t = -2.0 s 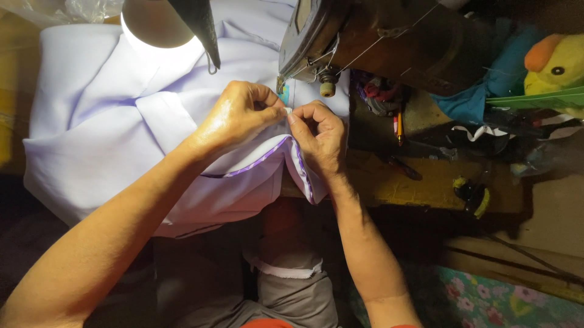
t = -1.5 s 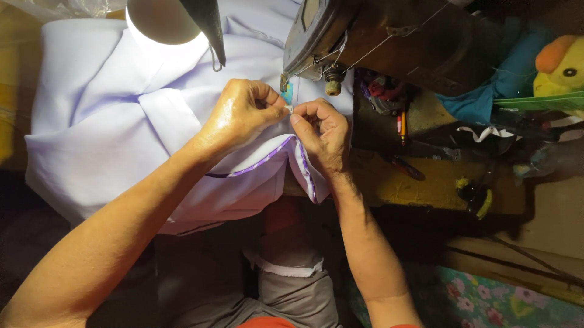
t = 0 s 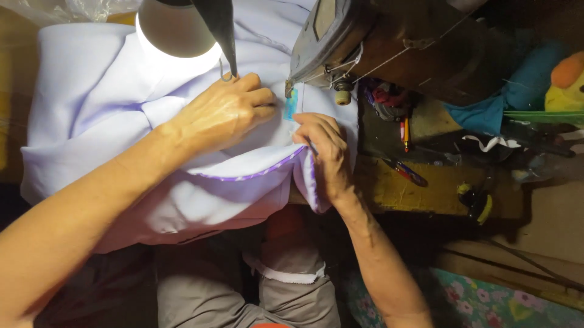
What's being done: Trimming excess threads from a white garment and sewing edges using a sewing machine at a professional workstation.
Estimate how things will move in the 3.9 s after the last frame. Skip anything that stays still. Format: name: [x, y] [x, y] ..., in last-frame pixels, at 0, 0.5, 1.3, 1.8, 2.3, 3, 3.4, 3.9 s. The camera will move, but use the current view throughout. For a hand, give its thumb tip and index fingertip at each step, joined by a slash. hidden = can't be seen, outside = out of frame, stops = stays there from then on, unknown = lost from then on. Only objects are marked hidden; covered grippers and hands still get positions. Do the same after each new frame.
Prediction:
white garment with purple trim: [182, 128] [182, 125] [183, 122] [179, 124] [178, 123] [178, 122] [180, 123] [173, 120]
small white fabric tag: hidden hidden [308, 121] [287, 99] [289, 102] [290, 105] [291, 102] [292, 99]
left hand: [262, 112]/[266, 116] [257, 112]/[276, 105] [255, 113]/[270, 111] [251, 107]/[263, 108] [251, 110]/[275, 105] [250, 111]/[270, 105] [251, 108]/[268, 107] [255, 106]/[271, 108]
right hand: [297, 132]/[299, 139] [299, 134]/[305, 140] [309, 121]/[313, 123] [293, 103]/[290, 104] [289, 101]/[292, 106] [292, 107]/[290, 106] [292, 105]/[294, 112] [296, 107]/[293, 104]

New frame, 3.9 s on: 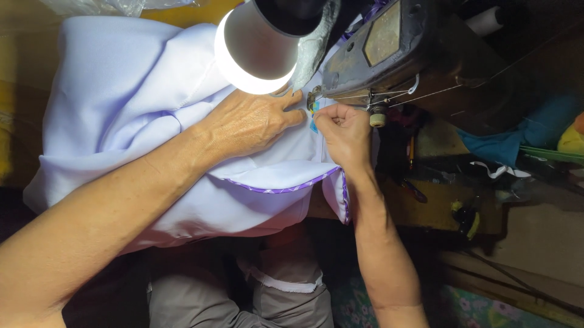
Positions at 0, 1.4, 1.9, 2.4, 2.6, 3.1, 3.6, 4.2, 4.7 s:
white garment with purple trim: [201, 128] [207, 132] [209, 131] [212, 131] [213, 131] [218, 130] [223, 132] stops
small white fabric tag: [313, 111] hidden [325, 107] stops
left hand: [282, 118]/[298, 121] [283, 123]/[303, 118] [285, 122]/[307, 115] [283, 120]/[307, 116] [283, 120]/[307, 116] [283, 123]/[308, 118] [285, 122]/[312, 116] stops
right hand: [318, 120]/[314, 116] [331, 141]/[317, 122] [331, 143]/[314, 125] [333, 142]/[315, 128] [336, 144]/[320, 130] [336, 143]/[321, 134] [338, 142]/[321, 133] [341, 139]/[323, 125] [345, 140]/[323, 125]

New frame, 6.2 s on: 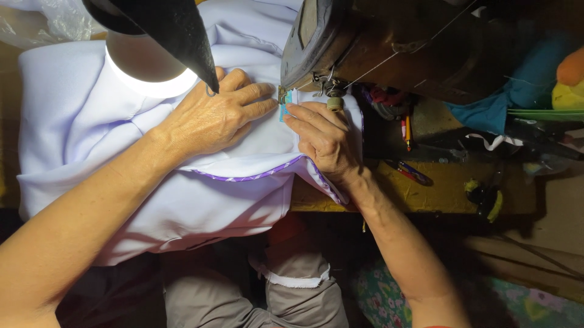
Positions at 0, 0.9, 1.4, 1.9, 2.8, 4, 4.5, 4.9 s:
white garment with purple trim: [184, 134] [184, 133] [184, 131] [183, 130] [186, 134] [195, 141] [196, 147] [186, 165]
left hand: [256, 109]/[274, 99] [257, 108]/[275, 94] [256, 105]/[275, 90] [254, 100]/[275, 86] [245, 90]/[271, 81] [300, 129]/[266, 71] [293, 158]/[261, 96] [275, 188]/[238, 127]
right hand: [313, 126]/[286, 118] [313, 119]/[287, 114] [310, 117]/[288, 111] [308, 114]/[286, 106] [393, 189]/[389, 173] outside outside [519, 195]/[494, 192]

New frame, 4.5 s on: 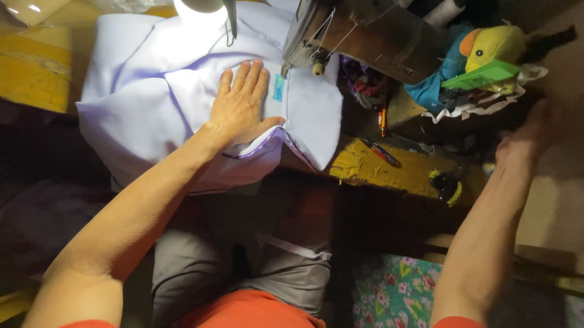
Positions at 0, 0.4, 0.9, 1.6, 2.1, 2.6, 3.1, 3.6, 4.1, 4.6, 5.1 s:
white garment with purple trim: [210, 98] [201, 108] [200, 113] [199, 113] [195, 112] [193, 112] [197, 110] [195, 110] [195, 109] [182, 106] [146, 131]
red and blue thread snips: [381, 152] [381, 152] [391, 156] [291, 134] [272, 117] [265, 124] [273, 118] [269, 102] [269, 101] hidden hidden
left hand: [285, 120]/[265, 69] [267, 139]/[245, 87] [252, 115]/[246, 106] [253, 84]/[248, 89] [250, 80]/[244, 87] [250, 80]/[245, 86] [249, 79]/[243, 88] [250, 78]/[243, 85] [250, 77]/[244, 86] [212, 72]/[205, 67] [176, 132]/[175, 110]
right hand: [544, 97]/[541, 94] [455, 159]/[439, 159] [396, 159]/[394, 157] [287, 139]/[295, 150] [271, 120]/[285, 133] [263, 128]/[280, 136] [271, 122]/[283, 131] [267, 108]/[280, 112] [269, 108]/[281, 114] [280, 114]/[305, 128] [176, 182]/[179, 172]

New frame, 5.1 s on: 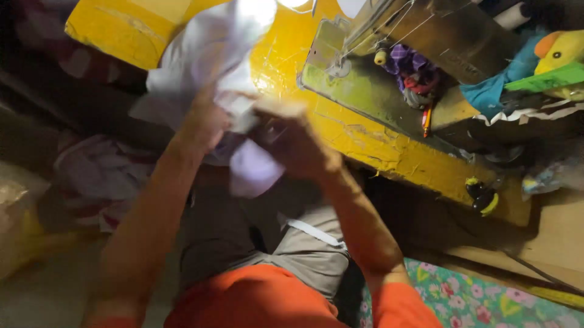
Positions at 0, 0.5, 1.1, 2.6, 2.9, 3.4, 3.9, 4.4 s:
white garment with purple trim: [210, 91] [219, 164] [216, 172] [222, 178] [224, 179] [228, 179] [217, 180] [252, 197]
red and blue thread snips: hidden hidden [274, 149] [268, 160] [267, 156] [321, 142] [374, 128] [371, 123]
left hand: [237, 96]/[237, 76] [219, 148]/[219, 133] [215, 174]/[216, 164] [245, 185]/[243, 185] [253, 187]/[250, 188] [265, 188]/[260, 192] [333, 158]/[323, 169] [233, 213]/[236, 226]
right hand: [244, 133]/[248, 125] [258, 191]/[257, 185] [279, 151]/[265, 168] [264, 167]/[268, 175] [264, 162]/[268, 172] [268, 157]/[270, 169] [344, 146]/[371, 122] [270, 210]/[279, 160]

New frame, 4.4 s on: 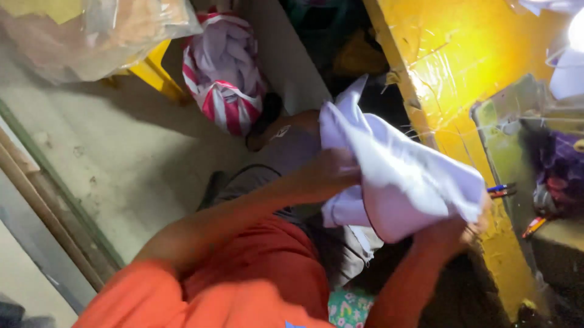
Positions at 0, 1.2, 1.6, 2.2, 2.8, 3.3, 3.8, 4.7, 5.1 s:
white garment with purple trim: [397, 173] [320, 45] outside [247, 33] [230, 22] [232, 22] [234, 21] [213, 55] [212, 79]
red and white striped bag: [224, 77] [224, 65] [221, 95] [226, 106] [229, 100] [230, 97] [228, 98] [228, 65] [233, 73]
left hand: [379, 174]/[357, 184] [225, 99]/[225, 97] [230, 106]/[228, 113] [221, 112]/[220, 115] [230, 132]/[227, 125] [228, 136]/[228, 130] [225, 134]/[228, 126] [219, 114]/[218, 118] [215, 112]/[218, 109]
right hand: [404, 195]/[443, 163] [376, 49]/[369, 39] outside [282, 40]/[285, 22] outside unknown

